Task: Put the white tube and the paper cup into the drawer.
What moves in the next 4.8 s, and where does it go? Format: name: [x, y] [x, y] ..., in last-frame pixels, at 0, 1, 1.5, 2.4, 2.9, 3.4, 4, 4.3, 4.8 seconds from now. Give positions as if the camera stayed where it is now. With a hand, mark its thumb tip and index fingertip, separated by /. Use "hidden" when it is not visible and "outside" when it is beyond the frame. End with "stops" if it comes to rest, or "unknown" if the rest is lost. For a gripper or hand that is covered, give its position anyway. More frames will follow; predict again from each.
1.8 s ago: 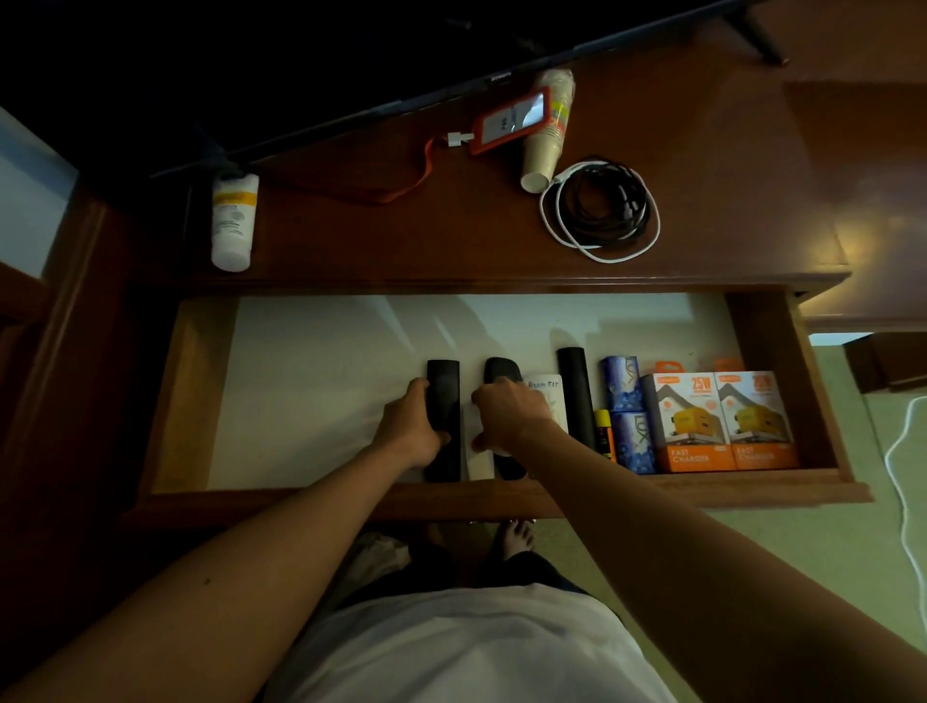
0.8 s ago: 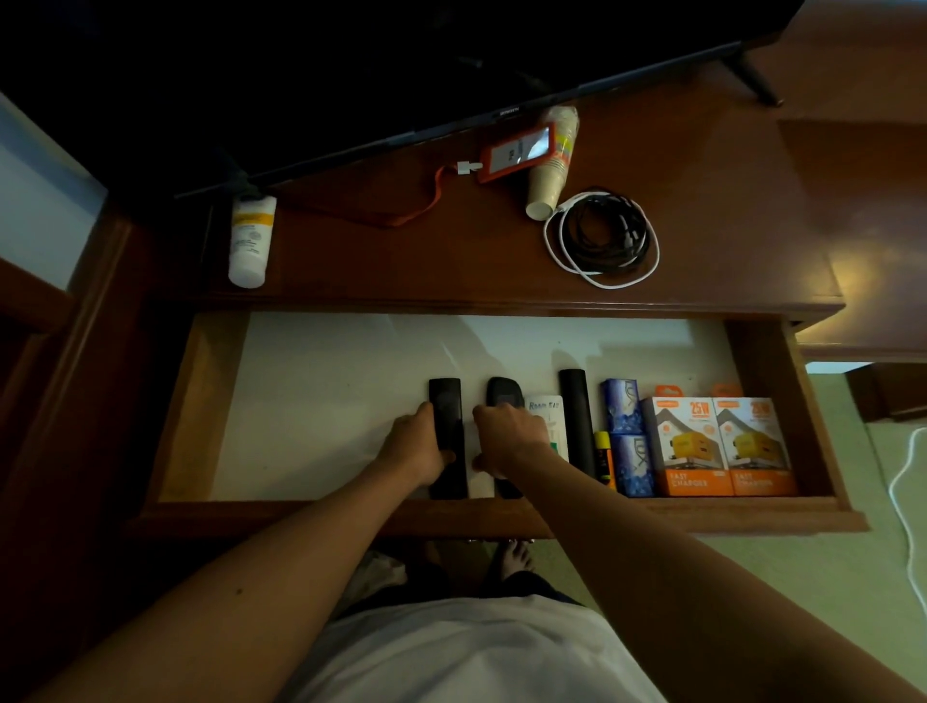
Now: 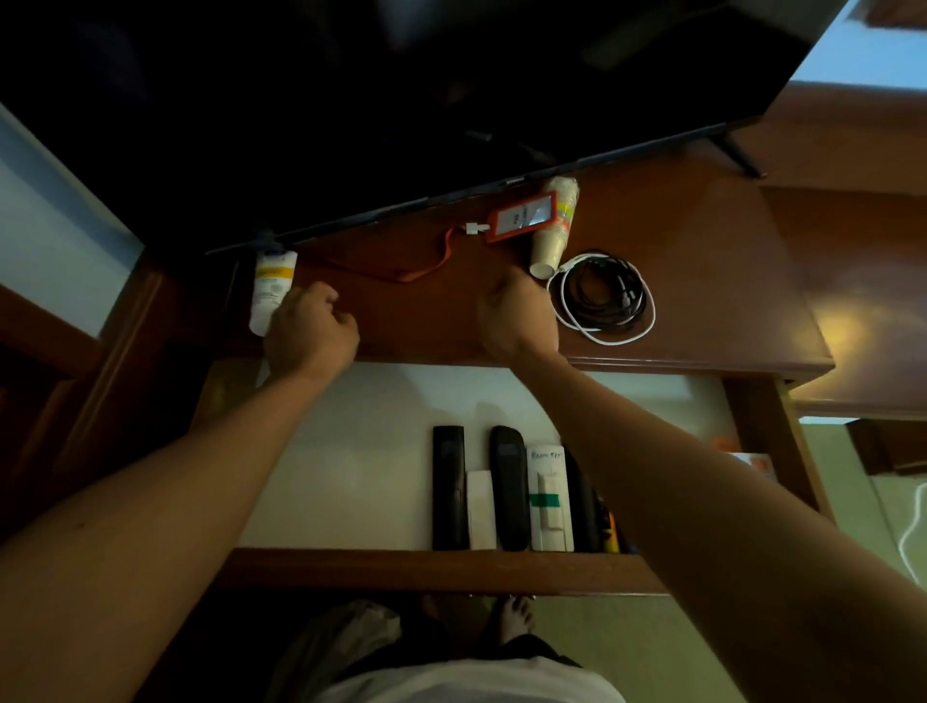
white tube with yellow band: [271, 288] [310, 285] [367, 289] [369, 338] [365, 450] [368, 465] [378, 479] [379, 491] [376, 494]
wrapped stack of paper cups: [553, 229] [563, 233] [570, 237] [459, 286] [412, 443] [413, 470] [412, 484] stops
left hand: [342, 316]/[339, 298] [334, 317]/[325, 295] [389, 322]/[376, 298] [386, 348]/[357, 337] [379, 464]/[356, 427] [380, 473]/[355, 422] [386, 474]/[371, 443] [391, 490]/[372, 460] [389, 491]/[371, 461]
right hand: [487, 295]/[491, 290] [504, 269]/[532, 229] [510, 234]/[541, 218] [436, 317]/[476, 280] [399, 478]/[426, 427] [391, 503]/[422, 444] [397, 457]/[411, 411] [404, 459]/[420, 418] [403, 461]/[416, 415]

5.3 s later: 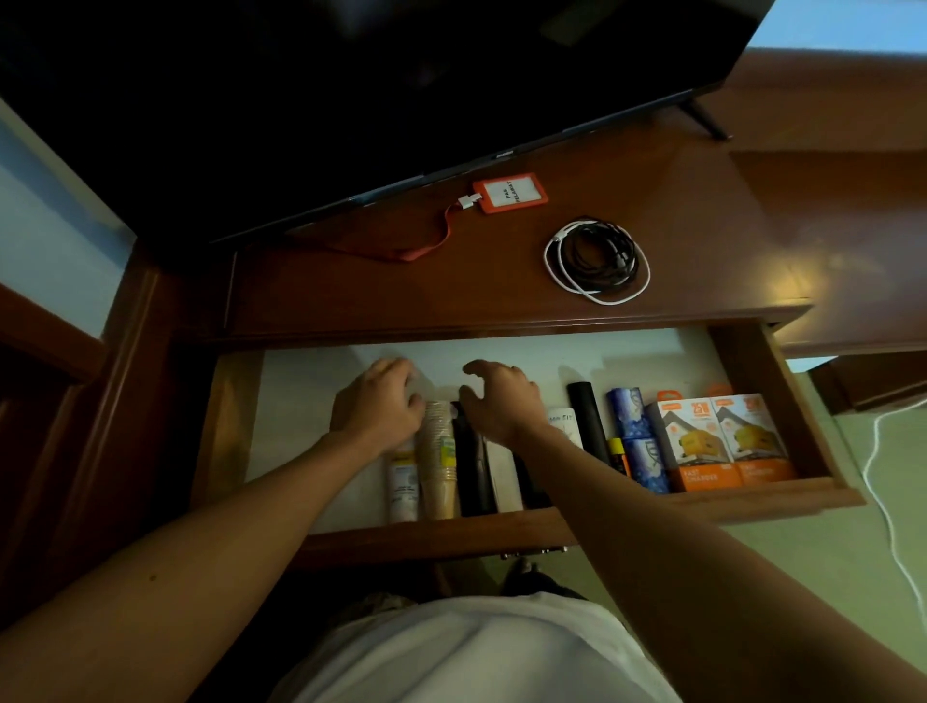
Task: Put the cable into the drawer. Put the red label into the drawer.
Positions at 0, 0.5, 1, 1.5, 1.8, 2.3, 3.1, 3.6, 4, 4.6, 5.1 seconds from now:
coiled black and white cables: [597, 261] [597, 261] [584, 264] [572, 271] [576, 287] [565, 386] [529, 362] [531, 362] [527, 362] [536, 362] [536, 362]
left hand: [418, 390]/[414, 378] [493, 305]/[473, 260] [511, 309]/[487, 270] stops
right hand: [462, 384]/[465, 361] [621, 265]/[630, 257] [598, 253]/[634, 238] [621, 253]/[623, 247] [628, 276]/[629, 272] [606, 365]/[602, 369] [554, 352]/[555, 358] [536, 381]/[548, 342] [537, 392]/[539, 358] [536, 399]/[536, 361] [538, 305]/[541, 270]

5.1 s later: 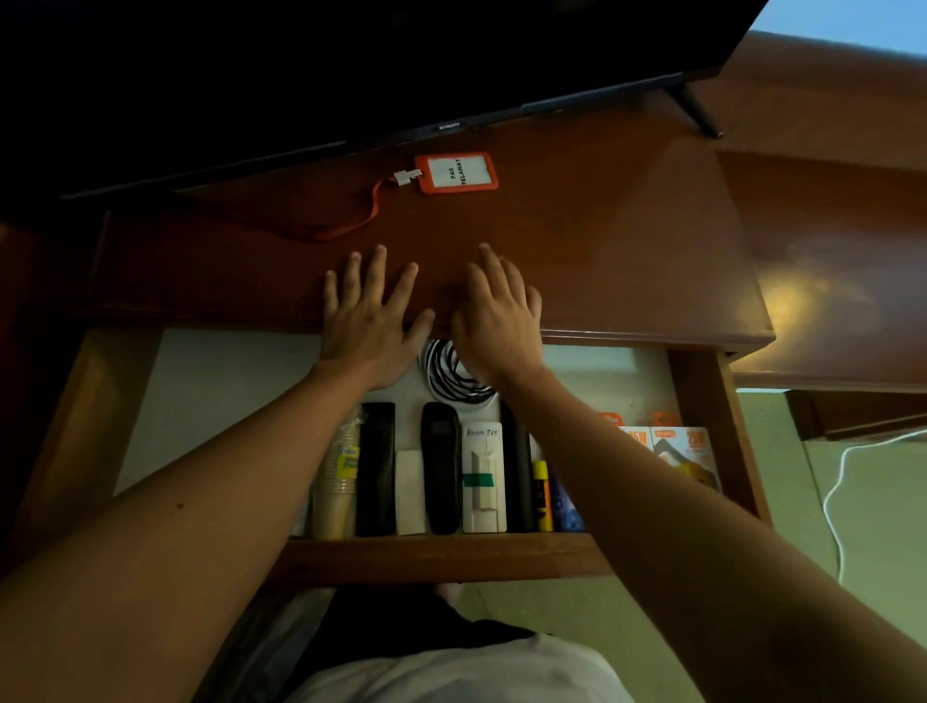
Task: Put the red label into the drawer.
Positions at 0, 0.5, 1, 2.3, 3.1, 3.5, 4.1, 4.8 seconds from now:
red badge holder with lanyard: [456, 173] [456, 173] [462, 182] [482, 270] [505, 258] [494, 294] [514, 260] [508, 305]
left hand: [428, 310]/[409, 261] [427, 311]/[408, 264] [427, 311]/[408, 264] [403, 274]/[399, 235] [488, 260]/[490, 254] [461, 245]/[464, 254] [514, 299]/[517, 321] [471, 314]/[487, 313]
right hand: [459, 307]/[470, 267] [450, 227]/[458, 199] [452, 225]/[460, 204] [496, 276]/[497, 259] [517, 253]/[504, 226] [520, 287]/[507, 259] [540, 257]/[541, 247] [530, 314]/[527, 288]

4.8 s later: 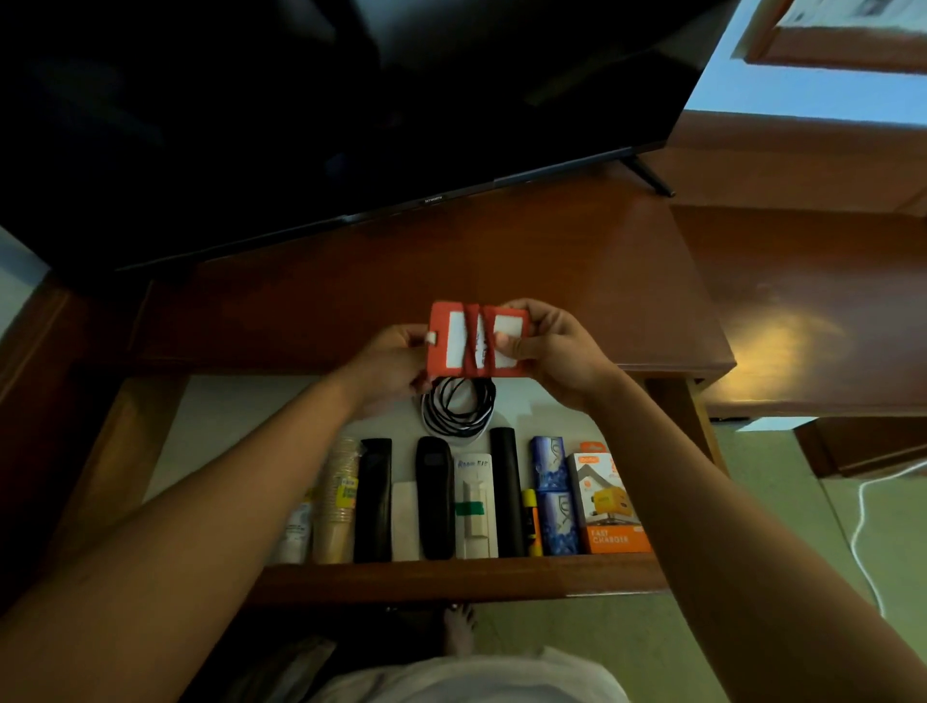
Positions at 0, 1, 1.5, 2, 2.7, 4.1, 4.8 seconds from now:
red badge holder with lanyard: [479, 341] [486, 374] [498, 384] [535, 395] [557, 418] [587, 433] [599, 435]
left hand: [448, 349]/[461, 347] [477, 385]/[477, 338] [489, 392]/[483, 376] [483, 400]/[514, 375] [481, 344]/[460, 303] [482, 343]/[460, 303] [464, 358]/[450, 316]
right hand: [494, 345]/[492, 324] [493, 376]/[497, 353] [521, 341]/[505, 374] [539, 380]/[540, 379] [573, 402]/[563, 397] [585, 421]/[578, 418] [552, 422]/[559, 404]

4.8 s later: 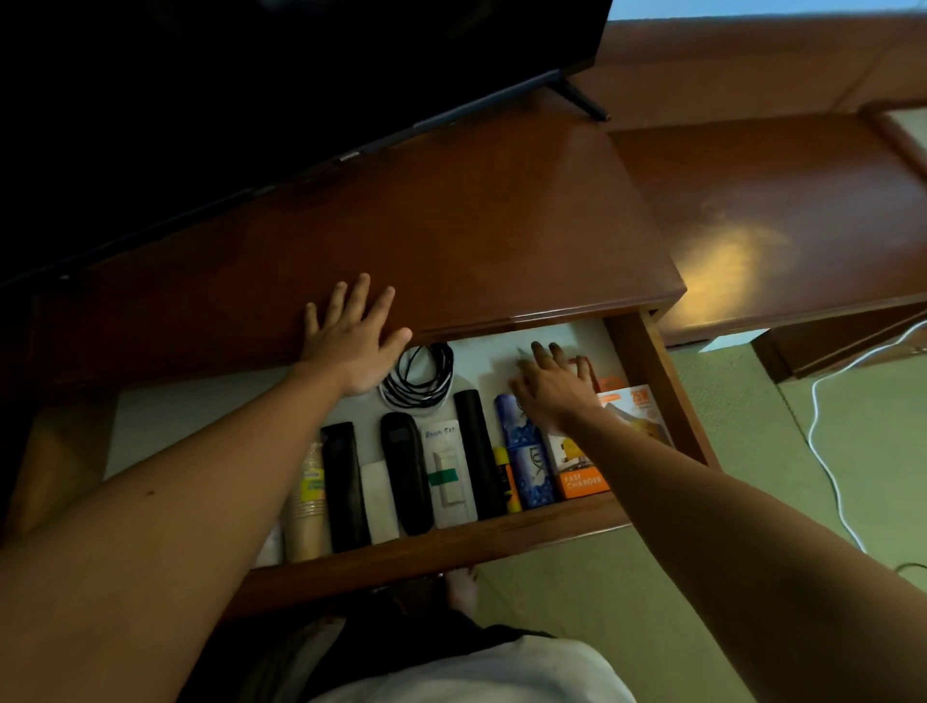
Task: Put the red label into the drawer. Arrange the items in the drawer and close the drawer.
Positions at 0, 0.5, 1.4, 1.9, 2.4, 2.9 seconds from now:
wooden drawer with white bottom: [374, 465] [374, 465] [374, 465] [371, 465] [362, 399] [368, 368]
left hand: [408, 327]/[388, 284] [337, 473]/[331, 425] [345, 594]/[313, 523] [348, 589]/[296, 524] [338, 479]/[289, 417] [335, 400]/[285, 306]
right hand: [512, 377]/[518, 357] [429, 443]/[433, 390] [471, 566]/[482, 501] [476, 561]/[477, 498] [449, 460]/[460, 398] [433, 385]/[433, 293]

